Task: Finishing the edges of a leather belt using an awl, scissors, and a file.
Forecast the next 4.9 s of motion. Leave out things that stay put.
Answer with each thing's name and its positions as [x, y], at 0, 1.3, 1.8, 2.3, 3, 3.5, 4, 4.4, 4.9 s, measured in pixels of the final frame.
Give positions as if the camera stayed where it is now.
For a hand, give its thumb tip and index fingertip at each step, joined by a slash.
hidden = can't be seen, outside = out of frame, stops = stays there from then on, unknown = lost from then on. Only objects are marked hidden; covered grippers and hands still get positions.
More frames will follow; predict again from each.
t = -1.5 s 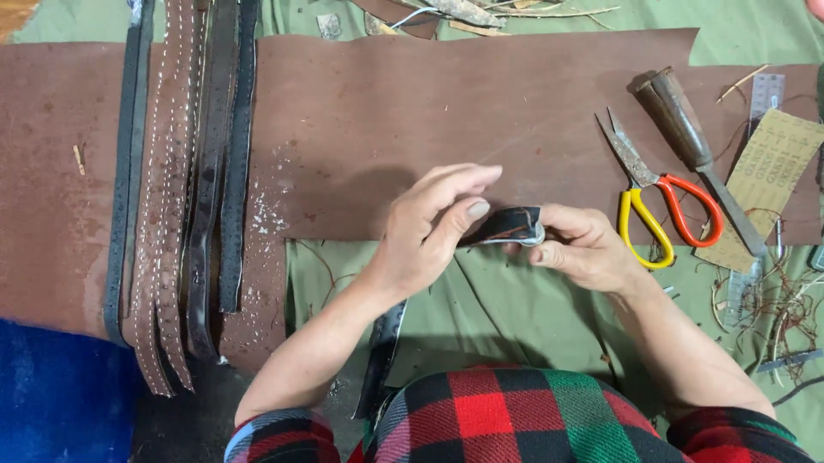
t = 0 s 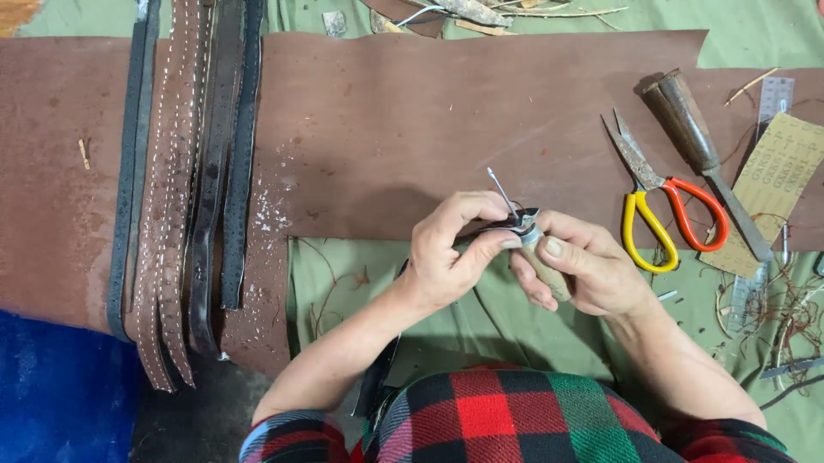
black leather belt strap: [390, 350] [382, 326] [375, 314] [388, 326] [404, 303] [409, 294] [386, 321] [392, 338] [387, 350]
wooden-handled awl: [537, 252] [535, 265] [528, 267] [532, 269] [534, 270] [537, 268] [540, 271] [542, 281] [546, 294]
left hand: [520, 236]/[506, 210] [464, 230]/[473, 198] [484, 228]/[492, 221] [470, 224]/[474, 224] [483, 218]/[485, 220] [480, 209]/[477, 217] [480, 220]/[476, 226] [482, 222]/[475, 227] [488, 238]/[480, 244]
right hand: [547, 246]/[516, 253] [535, 278]/[517, 245] [534, 286]/[509, 254] [543, 289]/[521, 258] [537, 288]/[526, 256] [538, 288]/[528, 256] [547, 294]/[532, 262] [561, 294]/[531, 268] [561, 313]/[536, 278]

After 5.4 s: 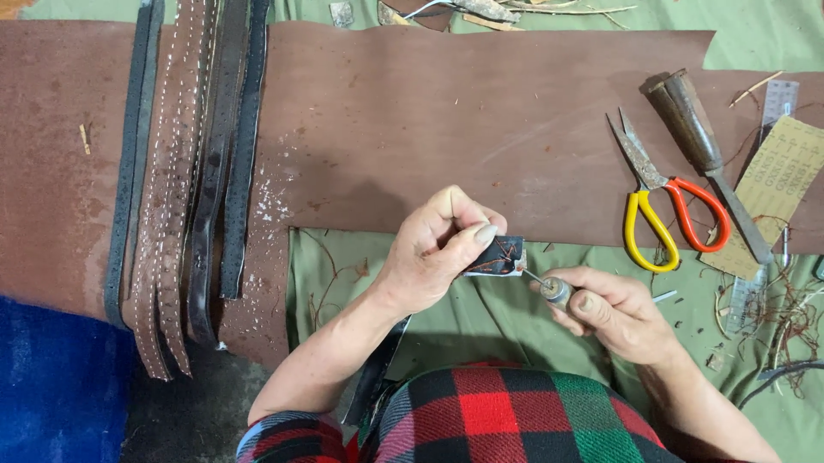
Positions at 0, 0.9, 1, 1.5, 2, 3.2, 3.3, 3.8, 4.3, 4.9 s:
black leather belt strap: [391, 340] [372, 357] [372, 358] [372, 363] [457, 296] [456, 269] [457, 264] [422, 280] [424, 271] [430, 291]
wooden-handled awl: [555, 291] [552, 279] [555, 275] [553, 285] [557, 291] [550, 267] [550, 263] [563, 217] [582, 220] [548, 210]
left hand: [495, 231]/[489, 235] [508, 235]/[500, 260] [507, 231]/[498, 257] [517, 268]/[523, 251] [510, 264]/[523, 243] [502, 229]/[516, 204] [503, 226]/[519, 200] [512, 191]/[526, 172] [471, 155]/[484, 130] [507, 132]/[508, 123]
right hand: [579, 300]/[540, 285] [554, 291]/[538, 261] [554, 291]/[547, 258] [563, 300]/[540, 285] [571, 298]/[542, 278] [559, 276]/[545, 264] [564, 272]/[541, 262] [549, 238]/[563, 206] [555, 235]/[561, 203] [540, 159]/[538, 120]

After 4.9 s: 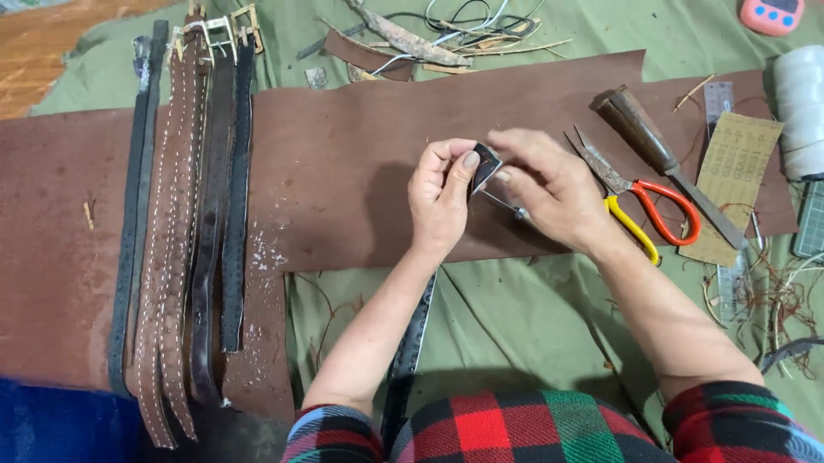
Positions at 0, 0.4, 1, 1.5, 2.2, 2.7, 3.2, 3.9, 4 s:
black leather belt strap: [422, 309] [420, 322] [417, 336] [421, 324] [421, 311] [423, 301] [422, 298] stops
left hand: [470, 153]/[470, 145] [471, 161]/[470, 157] [508, 203]/[482, 170] [466, 175]/[470, 171] [477, 177]/[478, 170] [446, 170]/[452, 180] [459, 167]/[465, 180] stops
right hand: [503, 172]/[494, 138] [495, 166]/[493, 157] [508, 156]/[505, 155] [511, 165]/[507, 172] [517, 172]/[516, 181] [500, 176]/[502, 184] [509, 165]/[511, 177] stops

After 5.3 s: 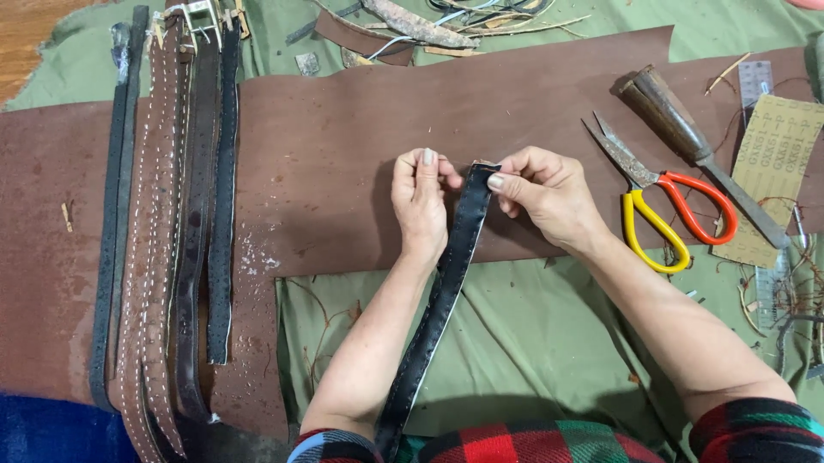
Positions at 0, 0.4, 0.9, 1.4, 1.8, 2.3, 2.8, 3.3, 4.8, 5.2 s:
black leather belt strap: [444, 291] [445, 287] [445, 290] [447, 287] [446, 292] [448, 289] [453, 287] [461, 289] [471, 298] [477, 299]
scissors with red and yellow handles: [650, 184] [650, 184] [650, 184] [650, 184] [645, 185] [632, 195] [569, 221] [540, 166] [539, 263] [535, 255]
left hand: [425, 152]/[433, 157] [440, 154]/[438, 151] [476, 173]/[459, 141] [464, 166]/[453, 151] [460, 166]/[450, 145] [463, 167]/[455, 141] [463, 167]/[464, 140] [486, 175]/[485, 149] [471, 166]/[477, 162] [478, 171]/[483, 164]
right hand: [491, 178]/[496, 176] [499, 167]/[501, 168] [512, 150]/[508, 166] [659, 172]/[656, 164] [647, 226]/[661, 169] [618, 238]/[633, 174] [556, 245]/[545, 206] [499, 191]/[517, 152] [587, 260]/[513, 284] [584, 233]/[529, 297]

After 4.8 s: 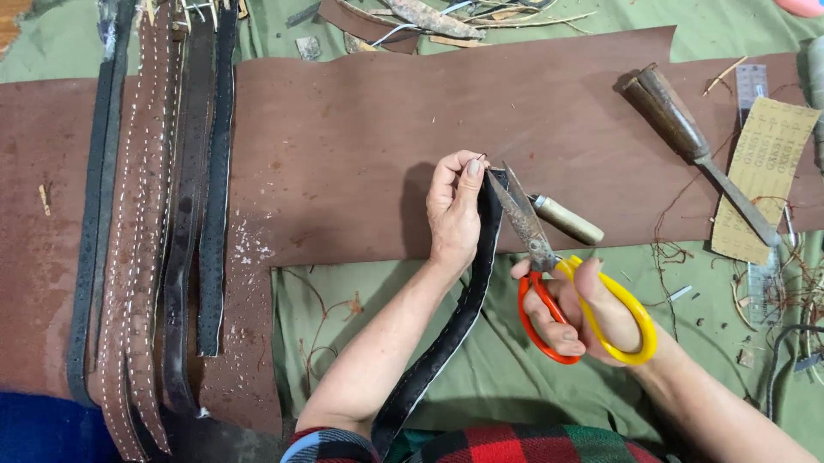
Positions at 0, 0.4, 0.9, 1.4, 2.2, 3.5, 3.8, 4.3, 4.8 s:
black leather belt strap: [472, 296] [479, 296] [478, 299] [480, 299] [478, 301] [487, 296] [486, 293] [491, 303] [468, 294]
scissors with red and yellow handles: [546, 261] [543, 252] [538, 243] [539, 241] [537, 240] [553, 183] [615, 158] [586, 171] [495, 258]
left hand: [477, 162]/[481, 158] [484, 166]/[488, 160] [486, 173]/[490, 170] [498, 171]/[502, 167] [490, 166]/[495, 165] [514, 182]/[508, 163] [507, 180]/[510, 162] [520, 187]/[520, 170] [475, 162]/[477, 153]
right hand: [595, 259]/[518, 282] [592, 232]/[534, 295] [584, 225]/[519, 275] [574, 232]/[519, 261] [555, 233]/[513, 247] [517, 220]/[544, 166] [557, 177]/[607, 135] [542, 190]/[574, 151] [479, 284]/[481, 223]

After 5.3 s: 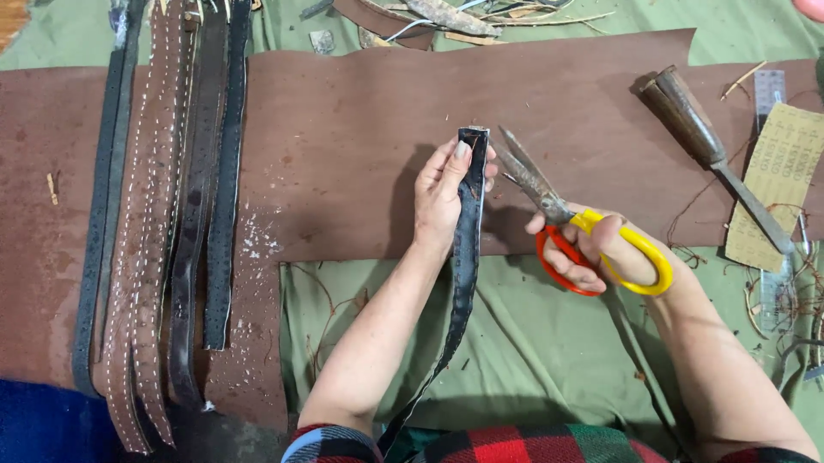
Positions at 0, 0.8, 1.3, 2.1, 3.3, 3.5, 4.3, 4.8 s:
scissors with red and yellow handles: [560, 212] [560, 212] [561, 211] [588, 193] [572, 207] [571, 208] [572, 212] [566, 216]
left hand: [463, 148]/[472, 135] [477, 153]/[488, 143] [495, 163]/[497, 153] [496, 157]/[503, 154] [505, 178]/[508, 169] [505, 179]/[507, 168] [506, 179]/[508, 178] [511, 184]/[512, 181]
right hand: [612, 215]/[529, 228] [605, 208]/[534, 226] [608, 204]/[538, 225] [615, 200]/[558, 204] [553, 255]/[567, 180] [562, 244]/[568, 182] [554, 243]/[569, 191] [540, 254]/[563, 200]

